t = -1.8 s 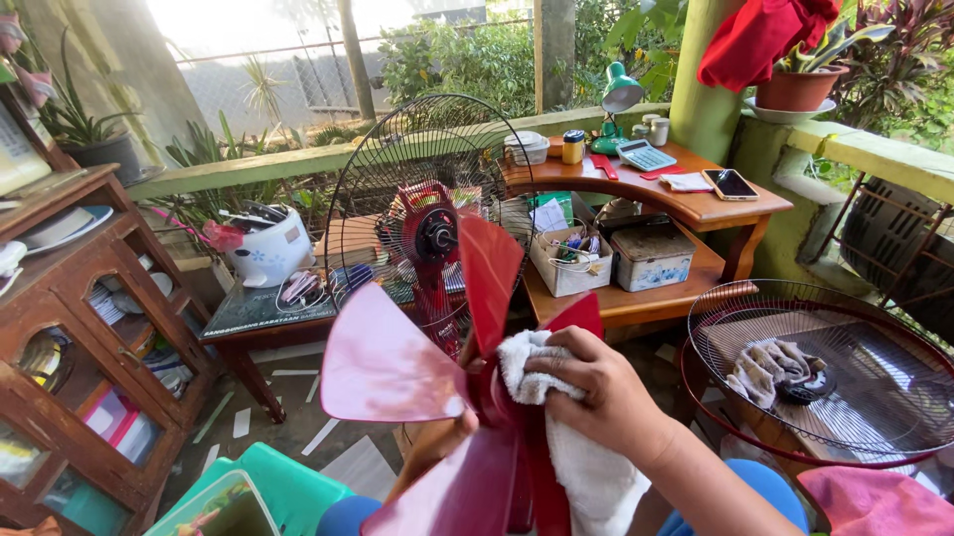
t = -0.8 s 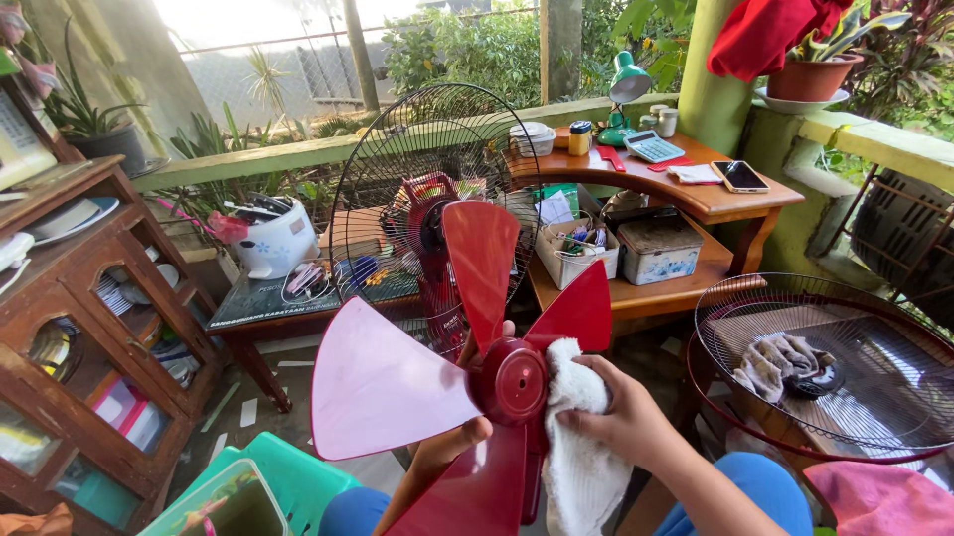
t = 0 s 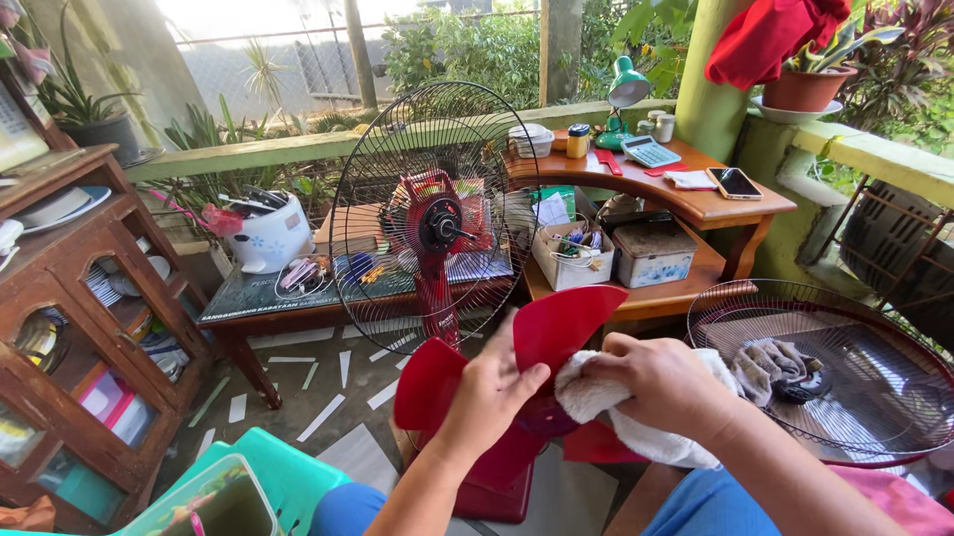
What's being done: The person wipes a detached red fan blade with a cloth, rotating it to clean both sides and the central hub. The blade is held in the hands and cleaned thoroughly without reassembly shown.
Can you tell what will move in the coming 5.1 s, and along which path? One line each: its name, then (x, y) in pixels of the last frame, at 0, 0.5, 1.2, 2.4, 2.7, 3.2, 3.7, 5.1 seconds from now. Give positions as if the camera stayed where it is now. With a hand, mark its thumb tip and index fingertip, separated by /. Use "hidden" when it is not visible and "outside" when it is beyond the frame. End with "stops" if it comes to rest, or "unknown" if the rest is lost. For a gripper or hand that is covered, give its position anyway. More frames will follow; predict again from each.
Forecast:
red fan blade: (543, 405) (537, 418) (518, 438) (561, 383) (554, 371) (563, 362) (575, 358) (560, 352)
white cloth: (644, 409) (662, 384) (649, 403) (511, 496) (521, 470) (499, 460) (502, 456) (516, 443)
left hand: (539, 362)/(521, 326) (497, 360)/(486, 392) (458, 361)/(473, 371) (489, 408)/(534, 400) (487, 412)/(536, 409) (479, 413)/(533, 411) (475, 411)/(536, 409) (499, 427)/(532, 396)
right hand: (622, 405)/(581, 371) (658, 363)/(639, 308) (663, 361)/(653, 324) (525, 535)/(501, 485) (530, 502)/(508, 429) (478, 504)/(456, 455) (495, 489)/(468, 454) (512, 480)/(498, 431)

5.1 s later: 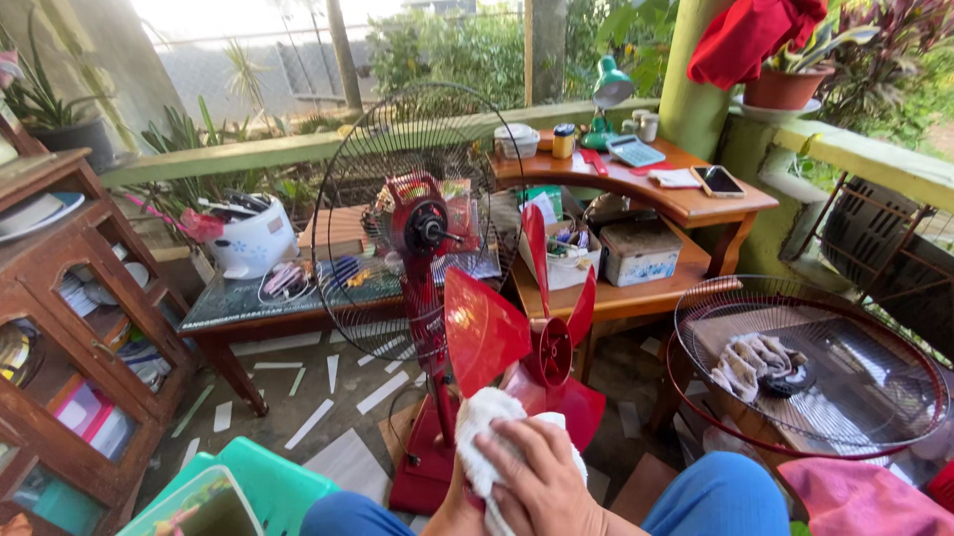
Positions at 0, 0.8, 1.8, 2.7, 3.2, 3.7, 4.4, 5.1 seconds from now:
red fan blade: (547, 353) (558, 337) (544, 354) (525, 363) (536, 375) (541, 363) (516, 348) (565, 389)
white cloth: (504, 447) (582, 431) (613, 433) (507, 433) (514, 442) (503, 456) (583, 449) (579, 403)
left hand: (487, 430)/(520, 398) (527, 426)/(533, 381) (472, 397)/(531, 391) (451, 394)/(511, 388) (461, 399)/(525, 396) (452, 394)/(529, 395) (469, 437)/(500, 375) (486, 403)/(530, 397)
right hand: (501, 484)/(486, 435) (580, 414)/(577, 389) (603, 410)/(605, 370) (506, 465)/(482, 422) (518, 448)/(508, 399) (511, 468)/(496, 420) (588, 438)/(567, 398) (560, 331)/(540, 336)

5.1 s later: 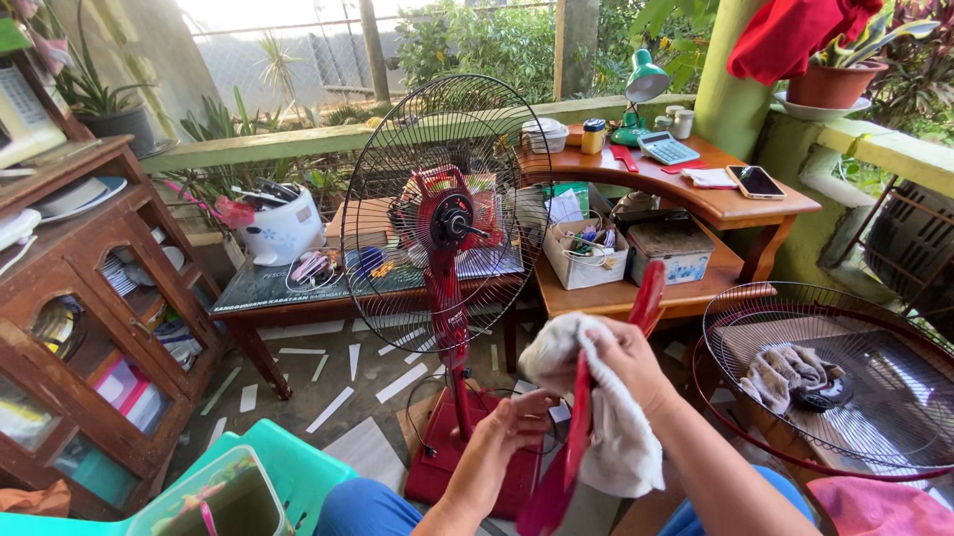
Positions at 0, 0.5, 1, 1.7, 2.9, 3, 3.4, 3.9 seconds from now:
red fan blade: (587, 390) (564, 387) (550, 362) (527, 356) (546, 361) (554, 358) (531, 347) (510, 336)
white cloth: (602, 405) (559, 399) (537, 426) (537, 440) (497, 444) (522, 452) (488, 476) (540, 457)
left hand: (507, 400)/(551, 396) (487, 378)/(553, 365) (461, 388)/(521, 367) (478, 387)/(515, 360) (451, 405)/(505, 373) (456, 409)/(513, 379) (430, 394)/(473, 350) (473, 409)/(468, 343)
right hand: (585, 331)/(564, 335) (538, 344)/(537, 329) (525, 389)/(507, 341) (527, 392)/(526, 353) (510, 455)/(495, 399) (519, 432)/(501, 380) (510, 506)/(476, 454) (554, 399)/(532, 398)

